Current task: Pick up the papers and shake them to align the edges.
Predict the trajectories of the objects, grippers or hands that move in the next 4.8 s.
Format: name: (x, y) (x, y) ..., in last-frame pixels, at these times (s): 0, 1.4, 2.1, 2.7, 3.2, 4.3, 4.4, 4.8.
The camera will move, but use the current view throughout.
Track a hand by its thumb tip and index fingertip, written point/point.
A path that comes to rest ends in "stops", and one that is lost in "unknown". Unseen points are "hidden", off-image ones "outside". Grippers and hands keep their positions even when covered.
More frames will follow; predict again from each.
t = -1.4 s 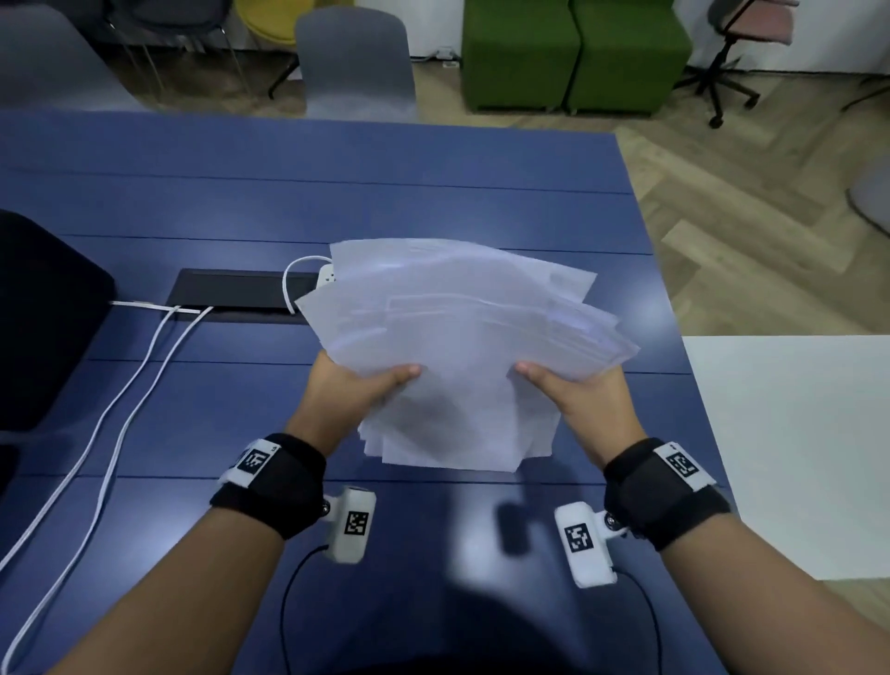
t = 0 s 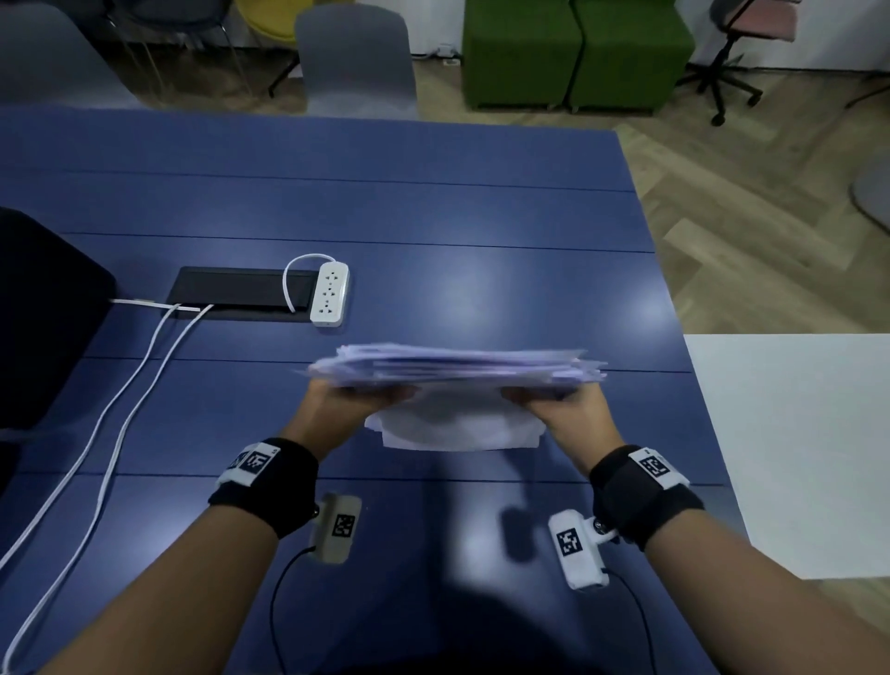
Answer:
stack of white papers: (456, 385) (430, 339) (426, 358) (434, 382) (473, 409) (479, 389) (477, 398) (459, 401)
left hand: (404, 394)/(400, 367) (332, 325)/(340, 319) (324, 341)/(362, 337) (184, 253)/(320, 300) (340, 396)/(354, 363) (359, 420)/(355, 399) (367, 410)/(365, 404) (365, 402)/(358, 389)
right hand: (511, 392)/(516, 375) (631, 407)/(576, 389) (580, 395)/(553, 365) (596, 410)/(571, 385) (592, 439)/(571, 404) (580, 429)/(575, 409) (574, 425)/(576, 411) (561, 409)/(566, 395)

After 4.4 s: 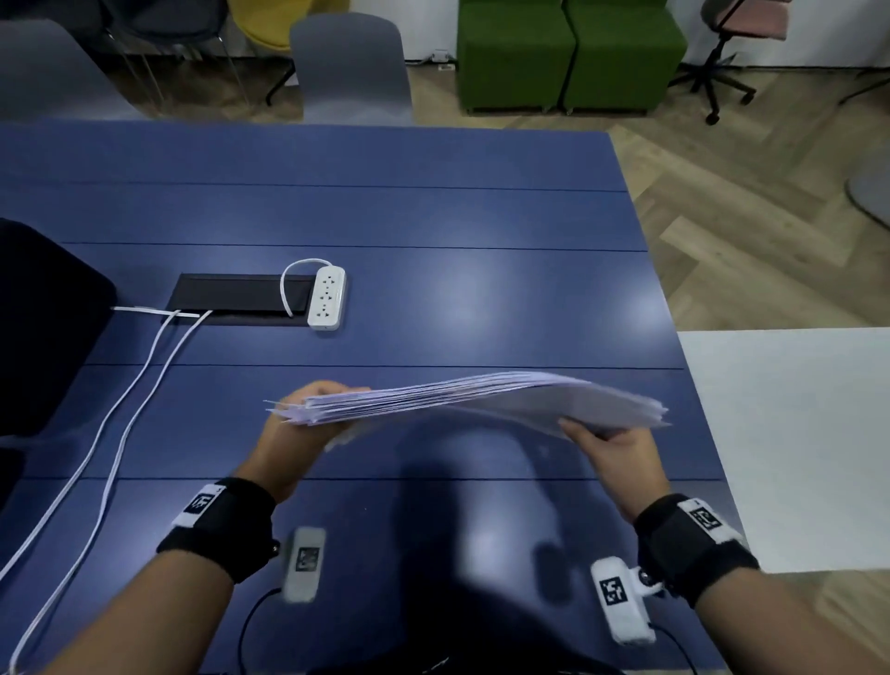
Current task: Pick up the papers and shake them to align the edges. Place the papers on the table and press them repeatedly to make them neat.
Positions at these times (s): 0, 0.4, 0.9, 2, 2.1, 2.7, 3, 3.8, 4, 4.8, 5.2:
stack of white papers: (470, 397) (454, 400) (445, 399) (448, 406) (450, 466) (442, 428) (444, 360) (449, 401) (446, 397) (463, 414) (484, 380)
left hand: (362, 409)/(361, 404) (360, 402)/(354, 390) (353, 396)/(346, 375) (330, 402)/(344, 406) (343, 458)/(355, 449) (342, 442)/(351, 422) (343, 410)/(341, 379) (359, 406)/(343, 377) (357, 388)/(335, 362) (464, 387)/(474, 364) (453, 368)/(432, 363)
right hand: (566, 421)/(568, 408) (554, 406)/(559, 392) (548, 412)/(549, 400) (569, 420)/(545, 416) (558, 452)/(539, 452) (538, 449)/(530, 446) (547, 419)/(541, 401) (534, 418)/(542, 399) (536, 418)/(543, 403) (535, 413)/(536, 400) (586, 392)/(583, 376)

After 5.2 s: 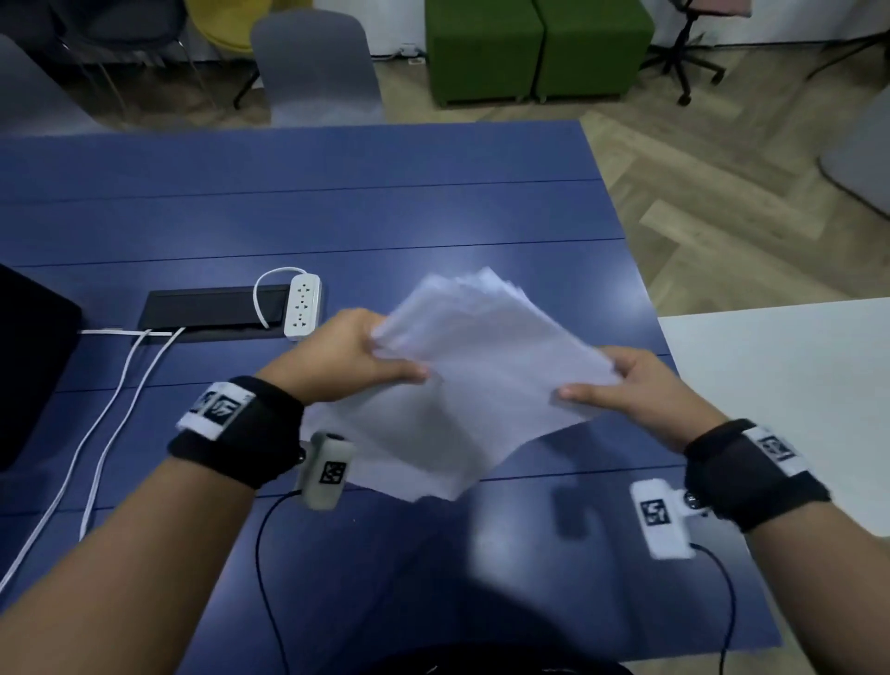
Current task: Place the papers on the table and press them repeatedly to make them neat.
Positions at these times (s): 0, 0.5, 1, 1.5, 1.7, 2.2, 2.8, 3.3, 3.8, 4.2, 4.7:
stack of white papers: (459, 385) (460, 428) (450, 328) (446, 366) (441, 360) (444, 379) (426, 387) (475, 395) (447, 418) (438, 371) (429, 394)
left hand: (427, 376)/(405, 372) (395, 357)/(412, 353) (384, 390)/(390, 368) (407, 401)/(396, 376) (401, 389)/(381, 361) (335, 331)/(322, 328) (551, 442)/(507, 362) (503, 433)/(503, 344) (452, 398)/(435, 390) (339, 363)/(346, 322) (354, 408)/(338, 380)
right hand: (563, 391)/(560, 375) (518, 385)/(503, 369) (512, 384)/(496, 361) (487, 407)/(491, 391) (497, 390)/(498, 376) (498, 396)/(513, 370) (484, 408)/(493, 394) (503, 404)/(509, 390) (490, 409)/(506, 387) (590, 412)/(576, 385) (522, 421)/(525, 404)

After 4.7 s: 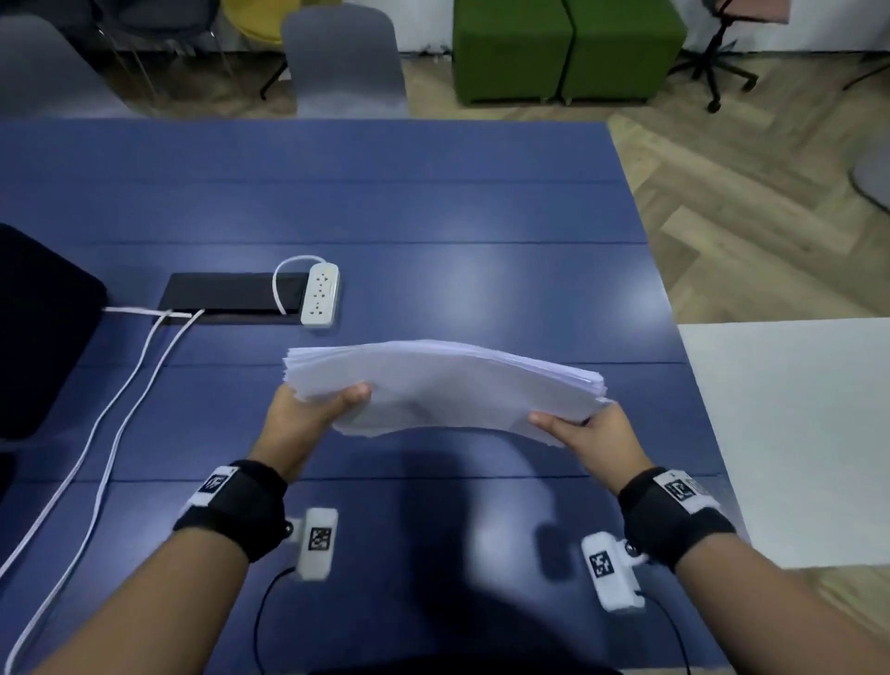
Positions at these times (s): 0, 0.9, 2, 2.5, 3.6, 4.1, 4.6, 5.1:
stack of white papers: (445, 387) (459, 423) (475, 400) (513, 415) (468, 362) (477, 353) (457, 361) (456, 393)
left hand: (370, 396)/(355, 368) (366, 353)/(340, 348) (457, 411)/(479, 354) (455, 439)/(457, 418) (395, 299)/(370, 291) (408, 265)/(378, 235) (458, 376)/(467, 322) (453, 355)/(453, 347)
right hand: (537, 420)/(542, 403) (546, 452)/(535, 428) (538, 406)/(541, 401) (653, 373)/(641, 360) (501, 383)/(514, 360) (508, 367)/(523, 348) (488, 372)/(507, 377) (481, 402)/(489, 386)

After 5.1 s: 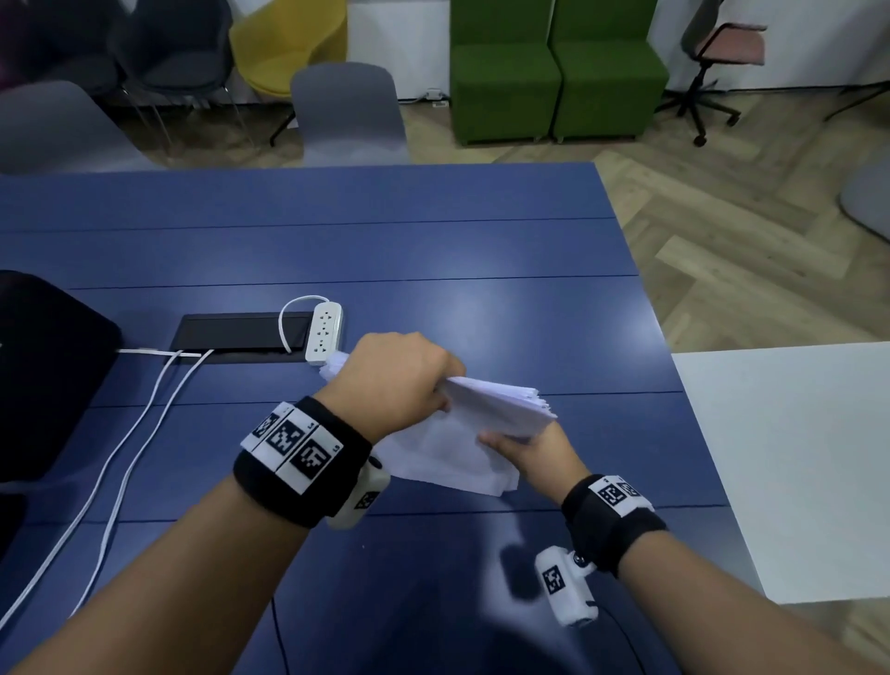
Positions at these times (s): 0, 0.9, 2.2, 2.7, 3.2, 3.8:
stack of white papers: (452, 429) (460, 372) (456, 398) (462, 401) (473, 391) (482, 397)
left hand: (448, 393)/(448, 385) (436, 413)/(421, 411) (396, 316)/(395, 313) (392, 309)/(405, 304) (412, 315)/(417, 316) (424, 301)/(403, 288)
right hand: (477, 437)/(484, 421) (494, 412)/(502, 401) (495, 449)/(507, 429) (491, 435)/(500, 418) (494, 426)/(508, 405) (504, 424)/(513, 410)

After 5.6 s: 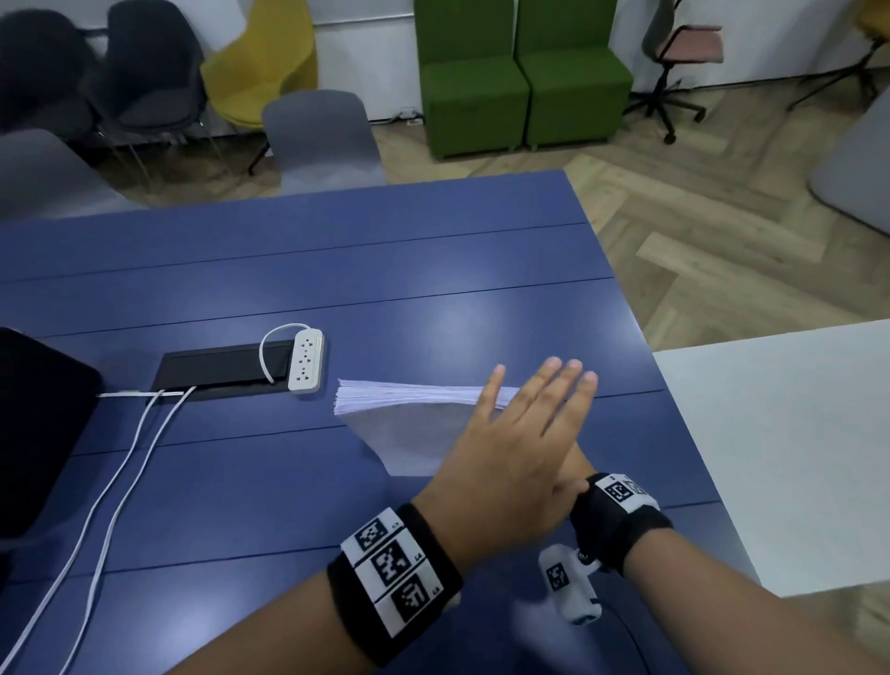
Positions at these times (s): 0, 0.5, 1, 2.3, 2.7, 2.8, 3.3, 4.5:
stack of white papers: (434, 422) (454, 412) (437, 449) (424, 437) (435, 456) (431, 454) (433, 455) (420, 444)
left hand: (567, 485)/(568, 383) (516, 444)/(520, 349) (419, 437)/(384, 437) (347, 467)/(340, 443) (315, 415)/(313, 414) (323, 414)/(316, 409) (425, 462)/(399, 401) (509, 497)/(530, 414)

